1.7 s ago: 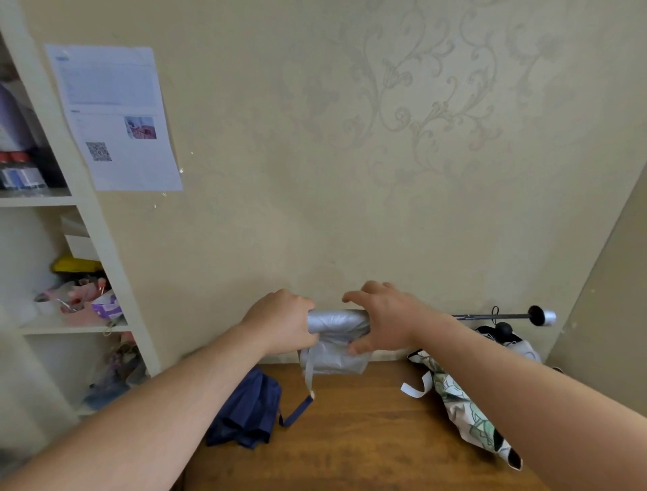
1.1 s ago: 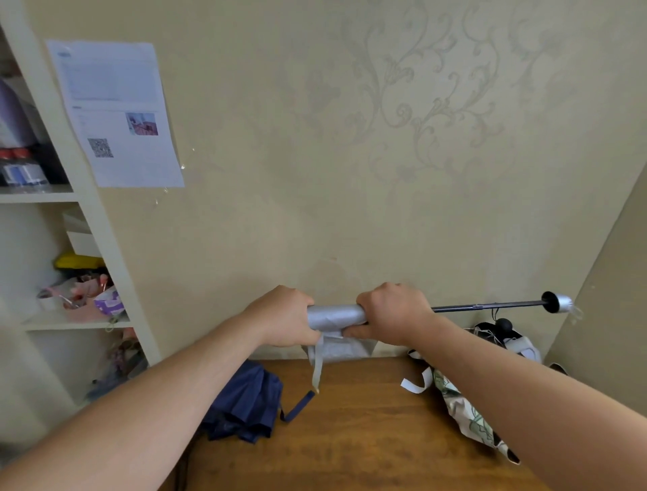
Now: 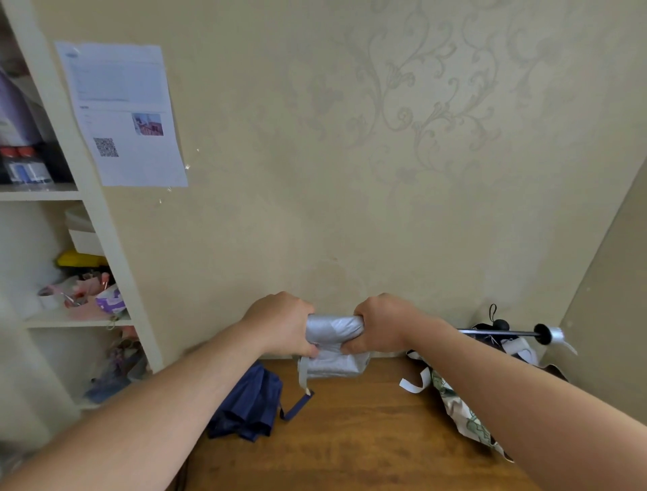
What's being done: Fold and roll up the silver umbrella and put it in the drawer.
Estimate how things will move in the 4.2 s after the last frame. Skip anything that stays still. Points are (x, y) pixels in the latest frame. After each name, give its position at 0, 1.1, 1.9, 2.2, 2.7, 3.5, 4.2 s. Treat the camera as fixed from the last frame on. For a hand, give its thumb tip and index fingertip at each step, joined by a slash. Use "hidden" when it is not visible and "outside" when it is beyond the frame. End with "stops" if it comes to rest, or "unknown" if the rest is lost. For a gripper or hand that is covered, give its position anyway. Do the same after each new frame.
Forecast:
silver folding umbrella: (339, 332) (343, 329) (331, 317) (338, 309) (338, 322) (329, 326) (333, 328)
left hand: (317, 354)/(296, 330) (341, 363)/(344, 301) (278, 342)/(297, 325) (295, 311)/(312, 309) (352, 327)/(346, 283) (314, 326)/(300, 316) (321, 337)/(303, 324)
right hand: (346, 350)/(363, 334) (359, 328)/(360, 326) (325, 319)/(330, 308) (352, 319)/(355, 312) (351, 323)/(352, 316) (328, 342)/(340, 329) (346, 329)/(349, 321)

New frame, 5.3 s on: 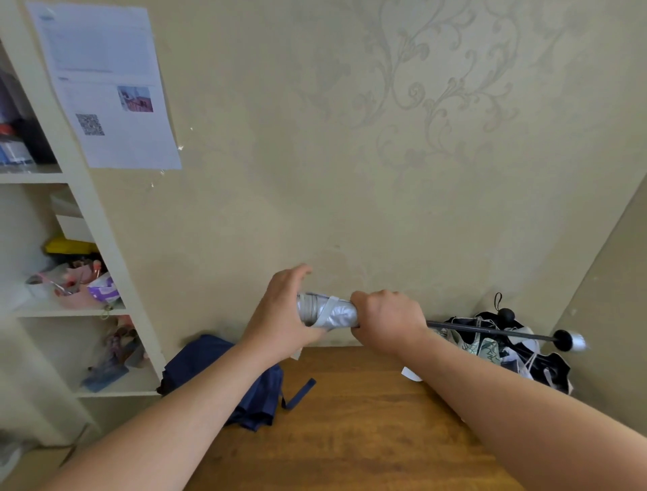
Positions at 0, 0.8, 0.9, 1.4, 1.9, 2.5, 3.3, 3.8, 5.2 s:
silver folding umbrella: (341, 313) (351, 277) (348, 277) (344, 297) (337, 300) (336, 294) (330, 305) (335, 303) (342, 286)
left hand: (330, 328)/(312, 271) (343, 333)/(344, 345) (333, 319)/(337, 326) (321, 242)/(323, 244) (315, 311)/(307, 300) (287, 305)/(282, 304) (308, 318)/(303, 307) (304, 316)/(302, 301) (348, 307)/(348, 305)
right hand: (362, 315)/(362, 311) (372, 280)/(374, 275) (365, 286)/(368, 281) (372, 302)/(370, 292) (356, 300)/(356, 295) (388, 294)/(376, 282) (368, 327)/(362, 307) (354, 308)/(359, 302) (360, 293)/(368, 282)

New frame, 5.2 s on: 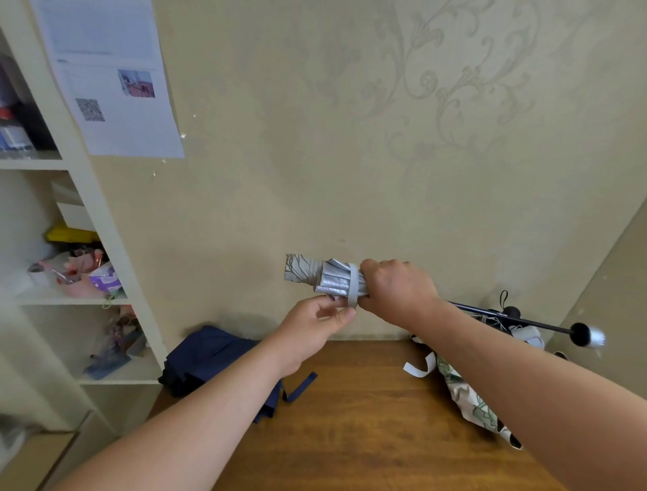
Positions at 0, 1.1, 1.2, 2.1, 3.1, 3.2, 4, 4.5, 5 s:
silver folding umbrella: (348, 281) (346, 275) (345, 275) (336, 289) (329, 301) (330, 307) (339, 307) (336, 306) (323, 320)
left hand: (353, 304)/(353, 302) (324, 305)/(333, 293) (322, 303)/(331, 296) (317, 297)/(323, 299) (319, 299)/(319, 311) (318, 303)/(312, 321) (327, 296)/(330, 303) (323, 294)/(327, 300) (322, 304)/(329, 299)
right hand: (366, 289)/(375, 278) (355, 302)/(364, 300) (354, 301)/(363, 300) (328, 330)/(341, 321) (332, 297)/(329, 308) (330, 303)/(331, 316) (343, 296)/(330, 325) (340, 298)/(330, 316) (328, 304)/(318, 343)

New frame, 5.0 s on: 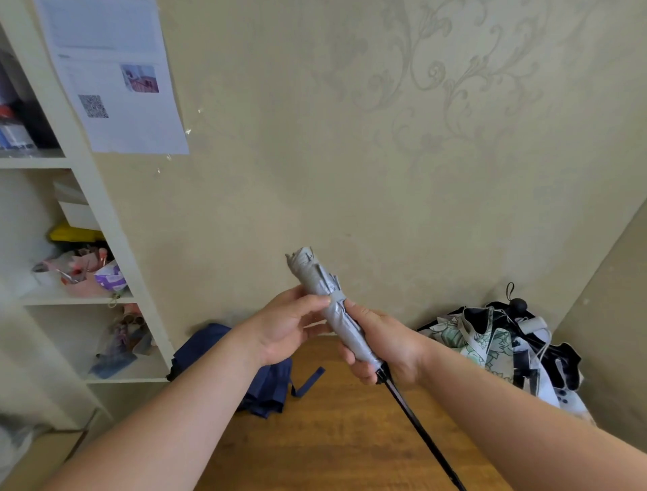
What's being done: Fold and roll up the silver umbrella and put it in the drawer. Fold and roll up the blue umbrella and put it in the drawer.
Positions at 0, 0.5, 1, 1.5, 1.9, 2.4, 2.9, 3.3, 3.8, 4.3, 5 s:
silver folding umbrella: (337, 314) (291, 299) (293, 320) (346, 321) (350, 319) (345, 322) (377, 356) (465, 433) outside outside outside
left hand: (336, 298)/(341, 294) (286, 277)/(281, 275) (285, 287)/(288, 299) (340, 291)/(340, 302) (346, 291)/(348, 302) (343, 295)/(347, 306) (350, 295)/(346, 308) (429, 380)/(434, 383) outside outside outside
right hand: (342, 298)/(332, 337) (428, 381)/(423, 375) (487, 421)/(480, 403) (433, 392)/(435, 378) (404, 354)/(408, 341) (389, 345)/(388, 343) (405, 363)/(405, 385) (511, 459)/(503, 469) outside outside outside

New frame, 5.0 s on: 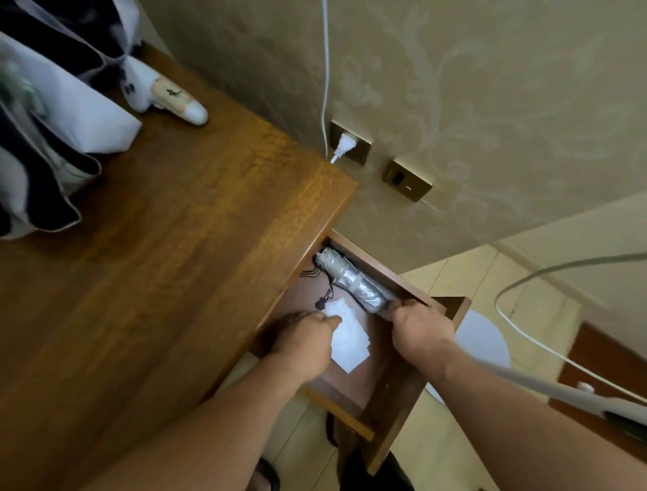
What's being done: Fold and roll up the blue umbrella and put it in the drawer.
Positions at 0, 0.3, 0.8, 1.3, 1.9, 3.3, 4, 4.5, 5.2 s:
left hand: (320, 336)/(337, 310) (280, 424)/(304, 396) outside outside outside unknown
right hand: (406, 321)/(395, 312) (376, 391)/(365, 367) outside/(18, 465) outside outside outside unknown

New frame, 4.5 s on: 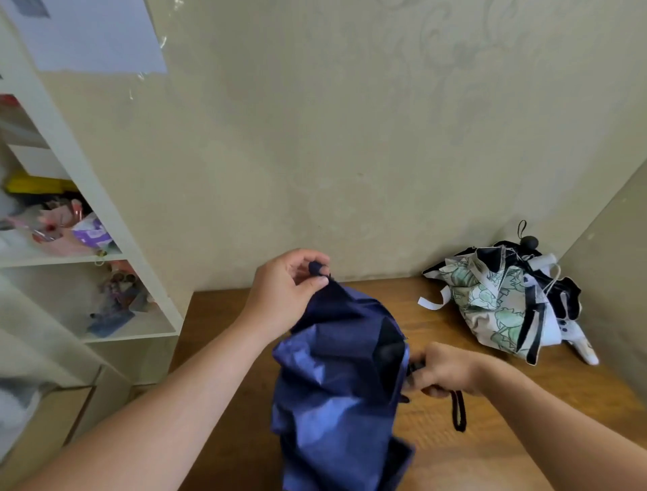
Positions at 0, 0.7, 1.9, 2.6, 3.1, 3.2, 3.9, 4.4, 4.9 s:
blue folding umbrella: (342, 370) (361, 332) (371, 334) (364, 357) (382, 330) (382, 328) (387, 326) stops
left hand: (323, 282)/(329, 264) (349, 279)/(358, 267) (367, 405)/(361, 407) (358, 430)/(363, 420) (343, 361)/(343, 347) (342, 341)/(334, 321) (363, 333)/(346, 306) (365, 318)/(356, 300) (348, 332)/(351, 320)
right hand: (403, 392)/(413, 387) (400, 356)/(396, 357) (388, 379)/(383, 372) (402, 391)/(396, 370) (421, 368)/(420, 352) (424, 367)/(419, 352) (404, 339)/(403, 312) (418, 355)/(411, 349) (398, 332)/(398, 309)

